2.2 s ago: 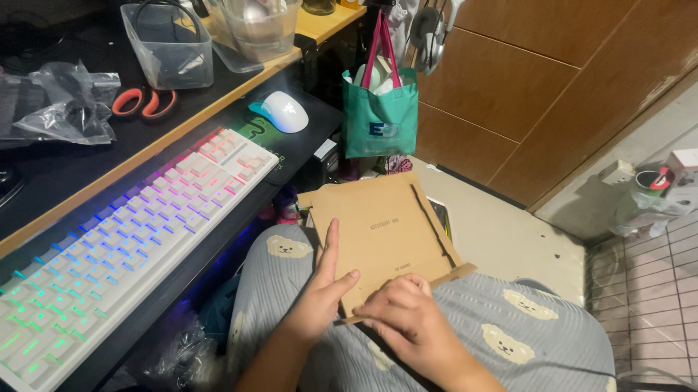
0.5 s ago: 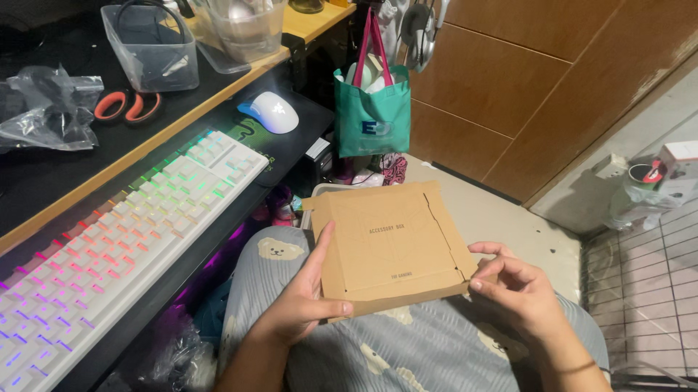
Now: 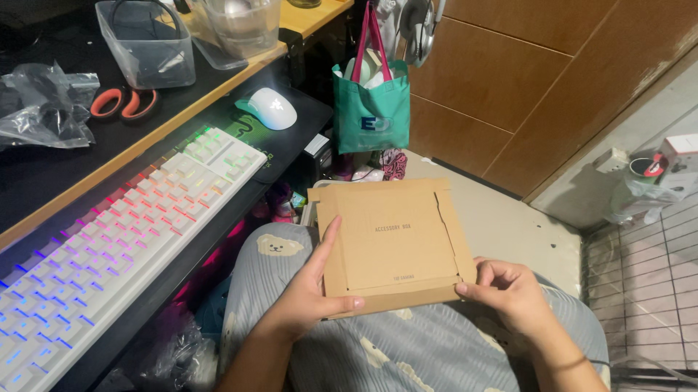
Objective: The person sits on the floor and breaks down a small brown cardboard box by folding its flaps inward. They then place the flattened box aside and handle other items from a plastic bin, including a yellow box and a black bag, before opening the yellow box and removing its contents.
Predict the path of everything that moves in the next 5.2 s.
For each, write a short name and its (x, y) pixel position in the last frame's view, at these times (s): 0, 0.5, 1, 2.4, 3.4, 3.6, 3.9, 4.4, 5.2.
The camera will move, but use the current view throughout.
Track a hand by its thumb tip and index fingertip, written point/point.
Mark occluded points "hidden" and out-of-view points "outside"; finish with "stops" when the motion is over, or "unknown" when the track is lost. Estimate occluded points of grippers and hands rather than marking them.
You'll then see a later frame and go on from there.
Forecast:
brown cardboard accessory box: (393, 242) (409, 241) (430, 299) (465, 248) (426, 235) (419, 240) (409, 246) (402, 252) (418, 169)
left hand: (360, 305)/(340, 221) (362, 297)/(327, 216) (371, 342)/(384, 293) (363, 234)/(379, 245) (363, 222)/(377, 225) (373, 230)/(380, 226) (363, 226)/(368, 219) (346, 201)/(349, 202) (376, 196)/(379, 190)
right hand: (462, 292)/(486, 299) (473, 292)/(465, 283) (492, 289)/(478, 282) (527, 259)/(520, 253) (500, 259)/(480, 251) (490, 259)/(470, 250) (480, 264)/(463, 258) (478, 262)/(459, 259) (479, 201)/(464, 196)

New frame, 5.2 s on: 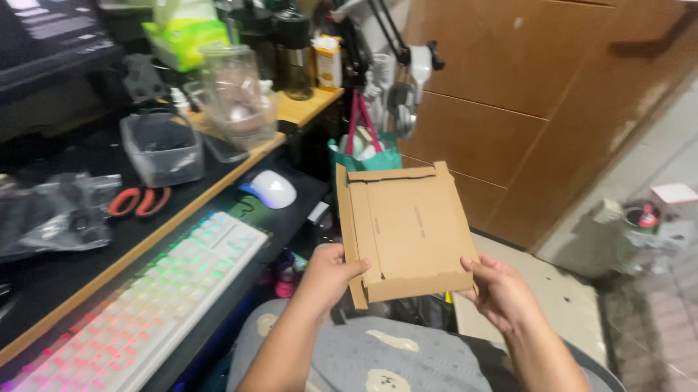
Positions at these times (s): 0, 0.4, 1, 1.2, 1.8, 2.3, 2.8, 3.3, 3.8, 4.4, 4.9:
brown cardboard accessory box: (406, 233) (334, 250) (316, 241) (421, 224) (506, 314) (479, 301) (472, 278) stops
crinkled clear plastic bags: (346, 279) (346, 279) (346, 279) (346, 279) (346, 279) (346, 279) (346, 279) (357, 284) (366, 286) (365, 287) (369, 277)
left hand: (369, 262)/(372, 255) (280, 280)/(285, 292) (223, 298)/(263, 320) (310, 295)/(325, 316) (403, 287)/(401, 301) (397, 307)/(398, 318) (407, 313)/(383, 293) (382, 311)/(372, 312) (355, 273)/(349, 276) (362, 265)/(354, 271) (360, 292)/(361, 278)
right hand: (468, 258)/(454, 253) (403, 250)/(388, 251) (386, 237)/(373, 235) (492, 244)/(478, 239) (543, 333)/(532, 326) (515, 315)/(511, 320) (488, 301)/(487, 295) (422, 315)/(428, 292) (398, 340)/(386, 326) (394, 330)/(386, 324) (405, 276)/(408, 283)

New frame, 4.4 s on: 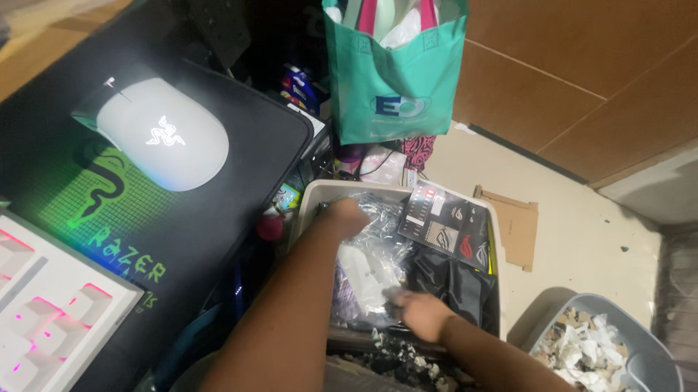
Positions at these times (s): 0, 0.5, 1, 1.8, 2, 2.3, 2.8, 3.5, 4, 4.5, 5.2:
black ROG booklet: (446, 226) (445, 217) (448, 213) (478, 203) (499, 219) (423, 281) hidden hidden hidden hidden hidden
black fabric bag: (454, 287) (454, 287) (454, 287) (454, 287) (454, 287) (454, 287) (454, 287) (454, 287) (439, 280) (452, 258) (463, 223)
crinkled clear plastic bags: (371, 256) (375, 241) (376, 254) (357, 322) stops
left hand: (369, 219)/(355, 224) (361, 263)/(365, 237) (368, 267)/(352, 252) (445, 232)/(432, 214) (430, 289)/(453, 232) (304, 347)/(327, 314) outside (366, 267)/(370, 276) (421, 255)/(399, 263) (431, 273)/(374, 229) (431, 222)/(430, 214)
right hand: (401, 311)/(392, 297) (433, 244)/(432, 249) (450, 262)/(476, 224) (510, 256)/(485, 258) (524, 272)/(496, 265) (519, 300)/(478, 284) unknown

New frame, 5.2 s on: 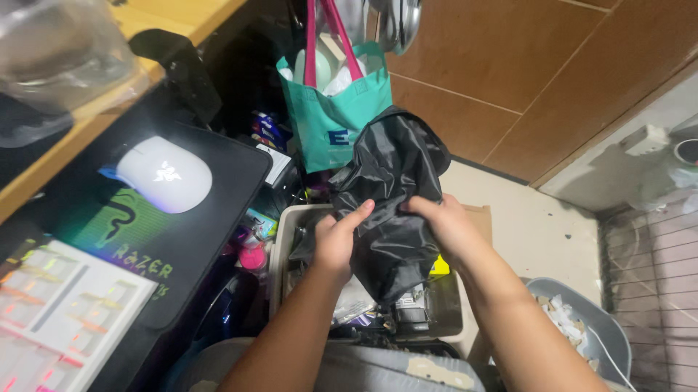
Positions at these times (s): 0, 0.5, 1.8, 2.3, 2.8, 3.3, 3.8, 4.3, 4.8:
black fabric bag: (390, 201) (357, 218) hidden hidden hidden hidden hidden hidden hidden
yellow and black product box: (438, 266) (438, 266) (438, 266) (438, 266) (424, 231) (548, 232) hidden hidden hidden
left hand: (368, 204)/(370, 201) (268, 199)/(318, 201) outside (378, 230)/(368, 244) (387, 245)/(368, 254) (374, 224)/(365, 228) outside outside outside
right hand: (411, 206)/(404, 206) (391, 271)/(392, 184) outside (426, 249)/(433, 254) (406, 265)/(447, 261) (513, 243)/(548, 225) outside outside outside

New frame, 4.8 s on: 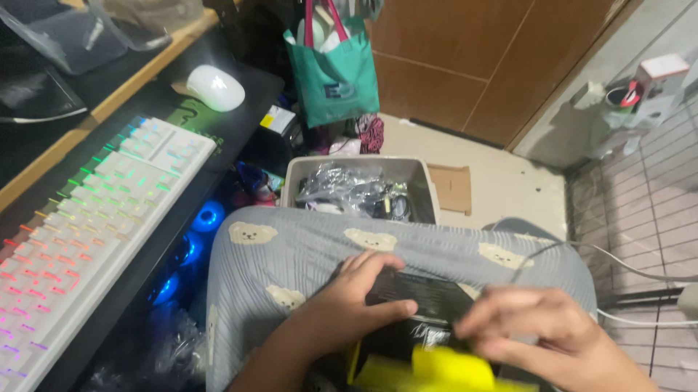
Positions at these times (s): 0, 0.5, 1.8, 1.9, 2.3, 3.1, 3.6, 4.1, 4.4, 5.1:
yellow and black product box: (428, 340) (421, 347) (445, 341) (447, 344) (424, 349) (423, 373) (427, 380) outside outside outside
yellow cardboard insert: hidden hidden hidden hidden hidden (440, 339) (409, 337) (443, 337) (452, 333) (605, 256)
white paper sleeve: hidden hidden hidden hidden hidden hidden hidden (443, 346) (448, 330) outside
left hand: (410, 313)/(400, 265) (430, 330)/(398, 293) (425, 356)/(425, 279) (424, 350)/(423, 272) (387, 342)/(401, 295) (340, 361)/(377, 321) outside/(358, 288) outside/(401, 295) outside/(386, 331) (416, 375)/(377, 235)
right hand: (493, 363)/(479, 356) outside/(447, 362) (466, 231)/(459, 234) (485, 191)/(490, 198) (430, 371)/(434, 297) (513, 380)/(511, 343) (473, 360)/(454, 316) (477, 344)/(472, 333) (484, 329)/(483, 318) outside

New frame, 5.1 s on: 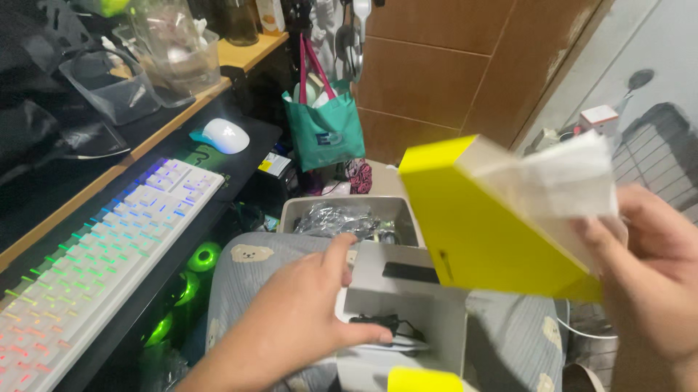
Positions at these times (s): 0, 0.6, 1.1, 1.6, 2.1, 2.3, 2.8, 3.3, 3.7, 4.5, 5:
yellow and black product box: (404, 321) (406, 337) stops
yellow cardboard insert: (491, 223) (400, 207) (375, 224) (364, 231) (329, 229) (327, 229) (368, 226) (367, 239) (385, 247) (407, 231) (393, 262)
white paper sleeve: (551, 185) (434, 186) (399, 238) (389, 252) (487, 216) (497, 261) (488, 339) stops
left hand: (383, 339)/(353, 235) (407, 234)/(353, 174) (362, 251)/(355, 194) (381, 249)/(325, 176) (331, 230)/(287, 183) (329, 230)/(289, 183) (353, 224)/(336, 185) (356, 190)/(374, 198) (384, 180)/(414, 197) (356, 143)/(361, 191) (430, 167)/(401, 214)
right hand: (581, 226)/(571, 214) (451, 226)/(456, 215) (443, 247)/(447, 234) (417, 285)/(400, 251) (519, 226)/(522, 225) (512, 245)/(517, 234) (415, 269)/(413, 245) (429, 225)/(419, 212) (380, 214)/(395, 194) (436, 168)/(438, 190) (432, 245)/(414, 205)

